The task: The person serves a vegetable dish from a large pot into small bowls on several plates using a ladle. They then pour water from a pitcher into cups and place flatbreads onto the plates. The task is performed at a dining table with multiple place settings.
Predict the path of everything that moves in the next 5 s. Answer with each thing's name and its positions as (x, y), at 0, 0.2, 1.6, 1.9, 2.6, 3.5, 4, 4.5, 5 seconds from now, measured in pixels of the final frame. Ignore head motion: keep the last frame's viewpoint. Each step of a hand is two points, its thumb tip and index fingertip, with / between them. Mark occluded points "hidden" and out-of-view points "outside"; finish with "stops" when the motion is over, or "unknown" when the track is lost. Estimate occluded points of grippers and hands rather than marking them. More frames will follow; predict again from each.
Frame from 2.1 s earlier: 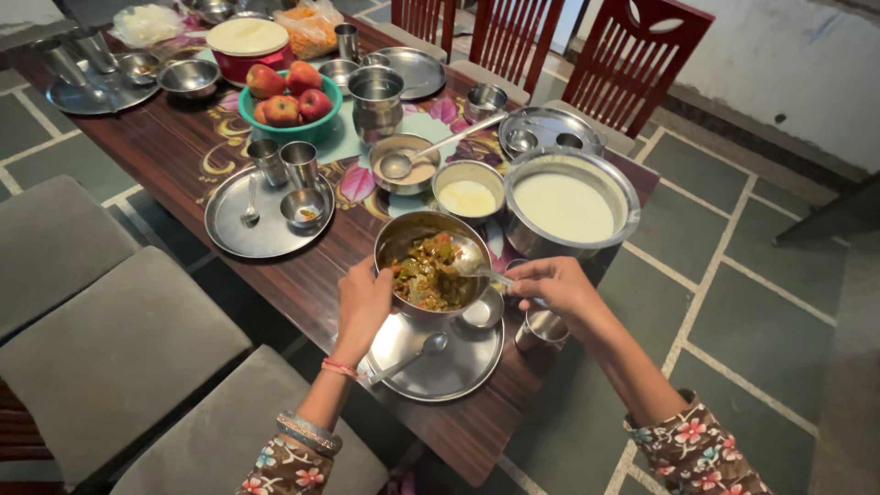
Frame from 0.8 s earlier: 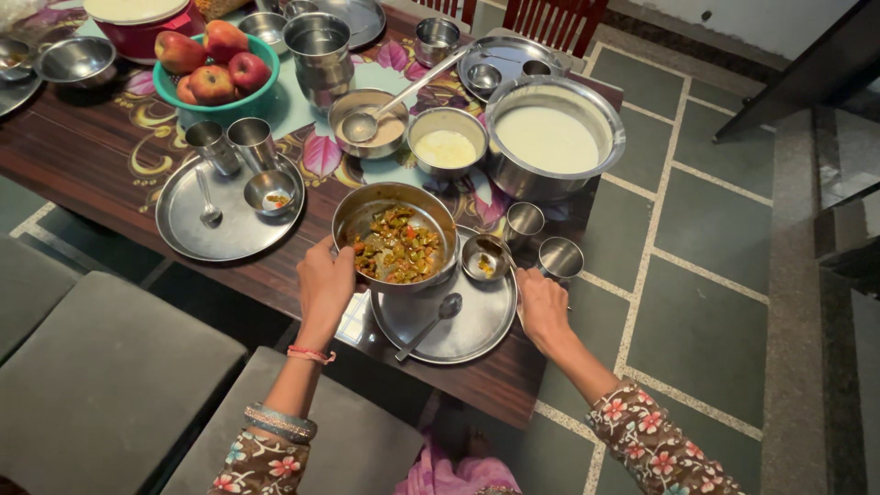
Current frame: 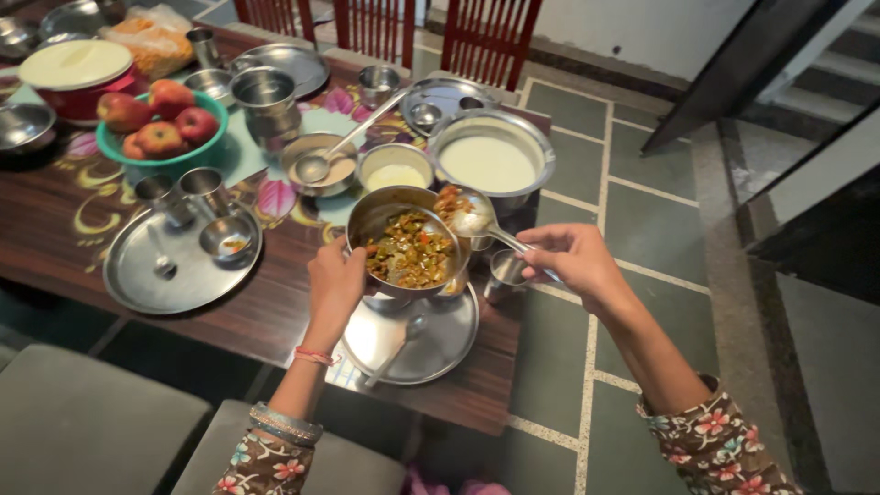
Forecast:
steel pot of vegetables: (407, 241) (479, 226) (716, 76) (690, 45) (596, 9) (447, 39) (440, 55) (447, 55) (451, 50)
steel serving spoon: (503, 237) (540, 223) (724, 96) (697, 56) (605, 13) outside (432, 68) (433, 92) (435, 92)
left hand: (359, 248)/(366, 238) (429, 227)/(432, 218) (686, 66)/(675, 67) (663, 38)/(657, 43) (581, 10)/(568, 15) (456, 53)/(438, 60) (459, 71)/(442, 77) (472, 69)/(450, 76) (475, 64)/(455, 71)
right hand: (528, 254)/(520, 238) (573, 243)/(561, 224) (745, 99)/(731, 97) (717, 60)/(706, 56) (626, 9)/(613, 11) outside (443, 59)/(434, 64) (449, 85)/(436, 89) (453, 87)/(440, 89)

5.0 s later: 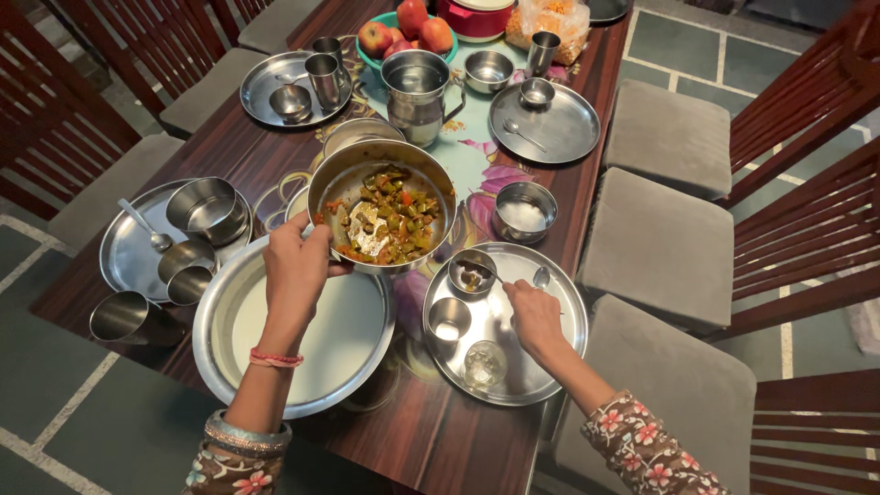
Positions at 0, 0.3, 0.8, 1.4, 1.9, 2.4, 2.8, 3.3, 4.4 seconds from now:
steel pot of vegetables: (382, 205) (375, 207) (370, 210) (395, 206) (553, 237) (635, 250) (616, 215) (571, 179) (541, 68)
steel serving spoon: (495, 278) (495, 275) (493, 275) (545, 230) (615, 232) (689, 237) (639, 231) (571, 201) (616, 40)
left hand: (323, 228)/(336, 211) (315, 231)/(325, 212) (309, 234)/(317, 210) (336, 216)/(341, 198) (491, 236)/(495, 219) (582, 254)/(579, 239) (565, 219)/(563, 209) (529, 182)/(514, 173) (515, 80)/(497, 78)
right hand: (521, 311)/(506, 287) (524, 310)/(510, 287) (522, 307)/(509, 286) (576, 256)/(569, 241) (654, 269)/(633, 247) (719, 274)/(709, 253) (676, 254)/(657, 236) (605, 209)/(589, 201) (650, 43)/(636, 40)

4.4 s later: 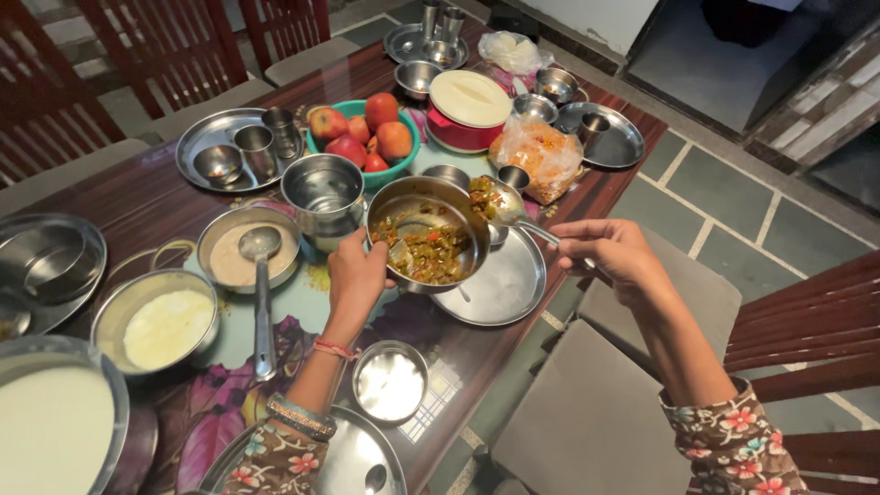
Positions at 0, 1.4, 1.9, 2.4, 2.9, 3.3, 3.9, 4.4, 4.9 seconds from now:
steel pot of vegetables: (426, 234) (438, 236) (439, 229) (487, 187) (519, 124) (525, 103) (506, 56) (523, 18) (518, 29)
steel serving spoon: (529, 227) (521, 227) (538, 223) (541, 179) (546, 134) (559, 104) (547, 59) (549, 21) (537, 34)
left hand: (380, 243)/(374, 228) (400, 243)/(389, 231) (401, 235)/(392, 224) (442, 187)/(437, 180) (479, 124)/(476, 120) (490, 109)/(485, 106) (465, 70)/(466, 73) (495, 27)/(489, 32) (499, 33)/(494, 30)
right hand: (565, 246)/(556, 234) (538, 238)/(532, 225) (557, 231)/(549, 225) (572, 194)/(560, 183) (579, 134)/(570, 130) (582, 93)/(577, 85) (566, 56)/(559, 69) (563, 26)/(563, 27) (547, 38)/(546, 36)

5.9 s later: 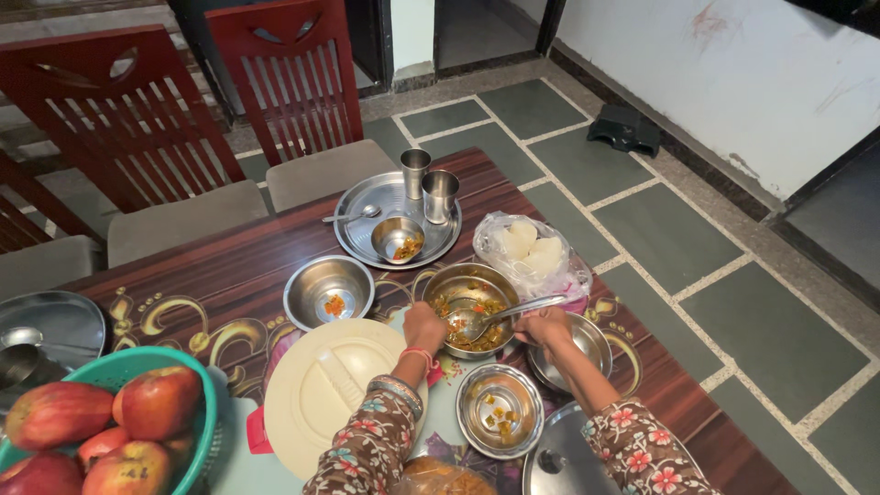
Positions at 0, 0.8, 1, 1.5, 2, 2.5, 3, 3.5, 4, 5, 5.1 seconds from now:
left hand: (444, 321)/(431, 315) (326, 295)/(313, 286) (106, 378)/(92, 353) outside outside outside outside unknown
right hand: (516, 325)/(519, 322) (399, 265)/(399, 257) (171, 352)/(181, 333) outside outside outside outside outside outside outside outside

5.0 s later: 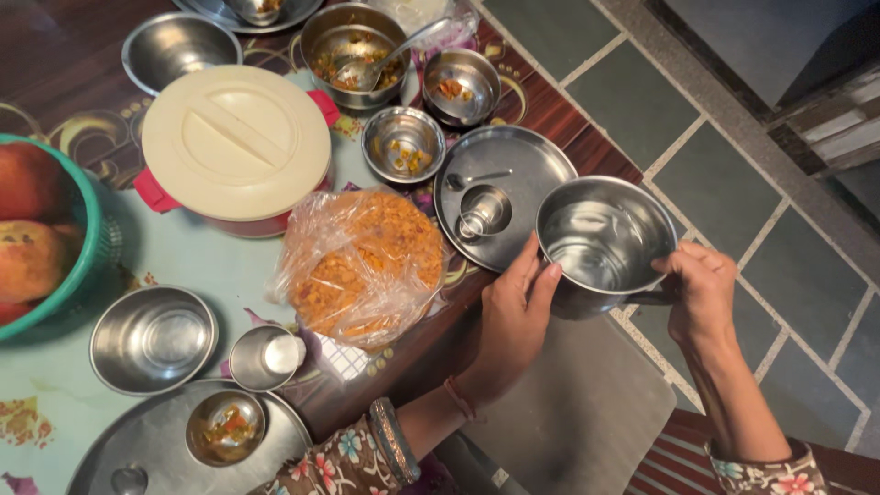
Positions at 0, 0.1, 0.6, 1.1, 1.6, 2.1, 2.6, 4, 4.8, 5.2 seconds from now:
steel water pitcher: (602, 247) (598, 243) (584, 237) (576, 245) (575, 246) (576, 246) (577, 244) (580, 248) (587, 232) (597, 227)
left hand: (555, 265)/(545, 223) (550, 263)/(539, 222) (539, 257)/(521, 224) (535, 263)/(527, 230) (533, 265)/(521, 229) (534, 260)/(525, 230) (533, 259)/(530, 229) (533, 255)/(530, 233) (541, 246)/(530, 230) (540, 256)/(519, 217)
right hand: (662, 263)/(669, 276) (658, 259)/(665, 271) (646, 247)/(654, 259) (639, 245)/(650, 260) (634, 243)/(647, 256) (636, 241)/(647, 254) (636, 236)/(643, 250) (640, 231)/(654, 245) (652, 225)/(662, 243) (670, 241)/(676, 258)

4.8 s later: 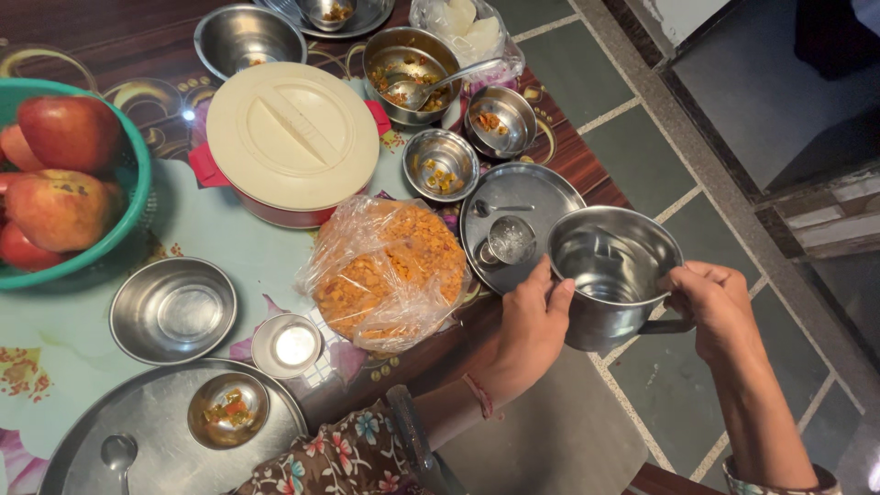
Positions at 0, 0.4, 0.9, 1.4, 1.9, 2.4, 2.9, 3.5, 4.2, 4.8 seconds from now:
steel water pitcher: (612, 275) (627, 271) (545, 384) outside outside (353, 445) (351, 426) (365, 423) (361, 440) (361, 449)
left hand: (570, 281)/(559, 265) (577, 290)/(558, 251) (464, 415)/(465, 359) outside outside (267, 481)/(275, 436) (261, 453)/(275, 413) (279, 443)/(287, 400) (261, 459)/(280, 424) (262, 462)/(282, 425)
right hand: (669, 279)/(676, 297) (687, 296)/(690, 313) (626, 395)/(627, 412) outside (446, 493)/outside (444, 431)/(440, 448) (437, 397)/(440, 419) (449, 389)/(449, 406) (447, 393)/(455, 413) (446, 395)/(453, 414)

